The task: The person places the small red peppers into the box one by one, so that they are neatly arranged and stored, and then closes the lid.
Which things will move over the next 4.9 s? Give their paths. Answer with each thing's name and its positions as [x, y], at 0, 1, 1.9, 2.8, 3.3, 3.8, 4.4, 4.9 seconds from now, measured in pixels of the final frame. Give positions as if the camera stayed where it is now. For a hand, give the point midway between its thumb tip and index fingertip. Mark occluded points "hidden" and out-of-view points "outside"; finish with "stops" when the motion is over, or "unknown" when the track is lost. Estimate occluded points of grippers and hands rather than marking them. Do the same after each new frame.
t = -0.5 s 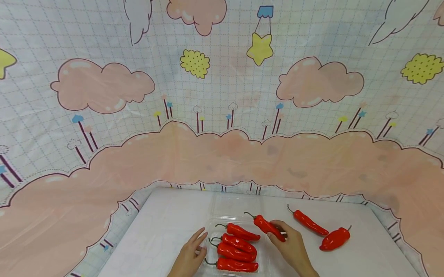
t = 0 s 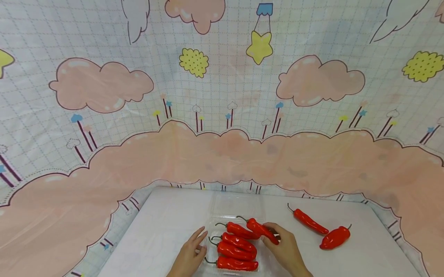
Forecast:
red pepper with curved stem: [261, 230] [246, 240] [238, 252] [237, 257] [241, 260] [241, 258] [238, 256] [234, 253]
right hand: [257, 231] [240, 241] [232, 253] [232, 256] [241, 247] [237, 255] [230, 257] [224, 253]

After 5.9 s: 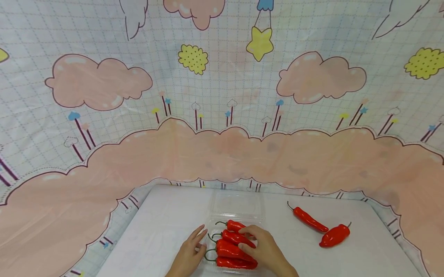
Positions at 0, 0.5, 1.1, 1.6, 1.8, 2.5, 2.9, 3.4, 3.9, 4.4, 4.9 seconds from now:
right hand: [234, 240] [244, 228] [260, 219] [275, 217] [282, 218] [300, 222] [309, 223] [318, 224] [324, 225] [329, 228] [330, 231]

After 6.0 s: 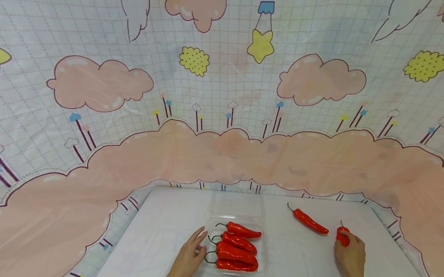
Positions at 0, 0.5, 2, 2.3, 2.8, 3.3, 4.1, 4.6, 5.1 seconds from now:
short plump red pepper: [343, 237] [344, 237] [339, 227] [336, 225] [330, 222] [321, 219] [307, 218] [295, 219] [283, 223]
right hand: [337, 238] [340, 238] [338, 226] [335, 222] [329, 219] [317, 217] [300, 213] [287, 215] [276, 219]

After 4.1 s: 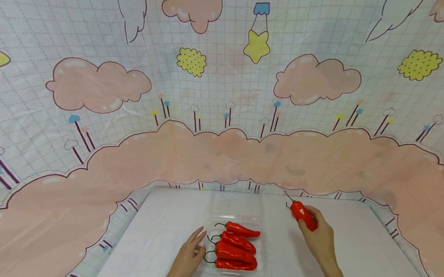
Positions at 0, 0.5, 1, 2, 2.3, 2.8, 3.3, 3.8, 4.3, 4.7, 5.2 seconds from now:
short plump red pepper: [303, 215] [291, 217] [280, 221] [263, 227] [258, 228] [252, 230] [246, 234] [240, 236] [237, 237] stops
right hand: [298, 212] [286, 214] [275, 218] [256, 224] [252, 226] [244, 229] [239, 234] [234, 237] [232, 237] stops

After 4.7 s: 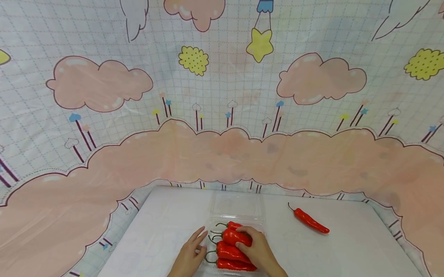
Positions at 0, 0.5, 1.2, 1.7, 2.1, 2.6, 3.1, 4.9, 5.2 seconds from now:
right hand: [231, 238] [232, 238] [238, 232] [243, 227] [249, 223] [259, 220] [267, 216] [298, 220] [303, 218]

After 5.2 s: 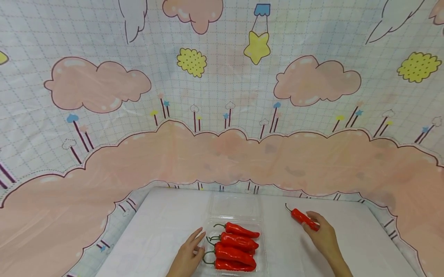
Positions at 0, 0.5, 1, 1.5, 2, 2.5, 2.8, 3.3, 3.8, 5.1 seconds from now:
long slender red pepper: [306, 220] [306, 220] [306, 220] [305, 220] [305, 219] [306, 219] [305, 219] [305, 217] [304, 217] [291, 222]
right hand: [300, 218] [300, 215] [300, 218] [300, 220] [300, 221] [303, 221] [303, 222] [302, 219] [301, 219] [288, 224]

